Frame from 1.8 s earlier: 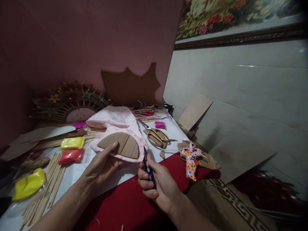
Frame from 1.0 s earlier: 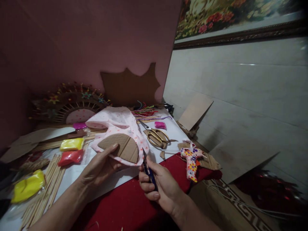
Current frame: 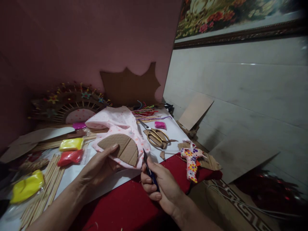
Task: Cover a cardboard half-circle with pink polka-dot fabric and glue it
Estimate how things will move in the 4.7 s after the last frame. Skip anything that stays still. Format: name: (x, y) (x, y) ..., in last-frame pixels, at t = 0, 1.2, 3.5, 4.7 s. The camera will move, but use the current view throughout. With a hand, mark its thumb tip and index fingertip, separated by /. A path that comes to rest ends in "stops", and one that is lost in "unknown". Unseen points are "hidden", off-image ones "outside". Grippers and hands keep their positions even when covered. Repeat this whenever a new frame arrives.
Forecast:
cardboard half-circle: (119, 147) (118, 147) hidden (113, 144)
blue thread snips: (151, 171) (152, 176) (151, 139) (162, 142)
right hand: (148, 155)/(144, 169) (149, 159)/(144, 175) (142, 140)/(146, 141) (149, 141)/(148, 149)

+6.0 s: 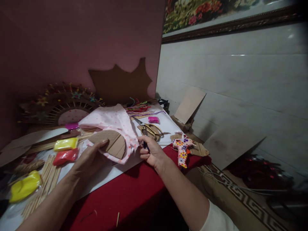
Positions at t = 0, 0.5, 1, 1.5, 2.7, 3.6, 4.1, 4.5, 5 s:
blue thread snips: (145, 139) (145, 138) (150, 165) (138, 170) (146, 147) (130, 189) (130, 176) (130, 169) (131, 168)
right hand: (137, 138)/(142, 142) (134, 146)/(141, 145) (147, 147)/(143, 158) (135, 155)/(130, 167) (133, 148)/(138, 156) (138, 166)/(125, 181) (136, 156)/(124, 168) (136, 151)/(125, 163) (136, 150)/(129, 163)

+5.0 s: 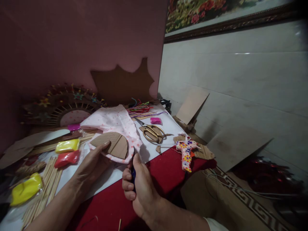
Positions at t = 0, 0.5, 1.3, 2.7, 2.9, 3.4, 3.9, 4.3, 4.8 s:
cardboard half-circle: (111, 144) (111, 144) (111, 145) (110, 145) (110, 145) (108, 144) (110, 145) (119, 149) (122, 151)
blue thread snips: (133, 171) (135, 172) (138, 169) (139, 164) (138, 168) (139, 168) (141, 170) (150, 152) (152, 147)
left hand: (113, 145)/(115, 136) (113, 145)/(115, 135) (113, 145)/(115, 135) (110, 145)/(113, 136) (110, 145)/(114, 138) (109, 144)/(112, 135) (110, 144)/(113, 135) (120, 148)/(122, 140) (118, 147)/(124, 142)
right hand: (138, 153)/(131, 166) (138, 151)/(130, 165) (137, 150)/(134, 165) (137, 150)/(131, 164) (136, 152)/(131, 166) (137, 151)/(132, 166) (134, 160)/(135, 172) (135, 153)/(143, 155) (137, 155)/(147, 150)

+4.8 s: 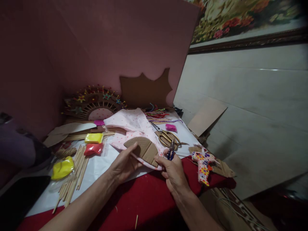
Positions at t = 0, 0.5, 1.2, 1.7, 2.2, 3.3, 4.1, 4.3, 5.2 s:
cardboard half-circle: (142, 150) (144, 149) (139, 150) (137, 149) (136, 147) stops
blue thread snips: (171, 151) (173, 150) (169, 155) (176, 163) (168, 179) (164, 173) (163, 172) stops
left hand: (139, 145)/(145, 141) (135, 139)/(146, 140) (142, 149)/(143, 144) (139, 148)/(139, 141) stops
right hand: (156, 156)/(165, 154) (158, 155)/(166, 152) (154, 159)/(164, 157) (171, 155)/(168, 162) (164, 164)/(160, 173) (162, 156)/(159, 169) (161, 155)/(160, 168) (160, 154)/(160, 166) (161, 156)/(157, 168)

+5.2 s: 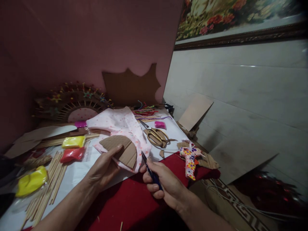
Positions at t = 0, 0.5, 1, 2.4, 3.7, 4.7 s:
blue thread snips: (151, 172) (151, 173) (149, 171) (151, 146) (161, 163) (149, 170)
right hand: (147, 157)/(144, 169) (146, 157)/(143, 169) (146, 155)/(147, 167) (142, 145)/(148, 149) (155, 147)/(151, 154) (145, 154)/(145, 164)

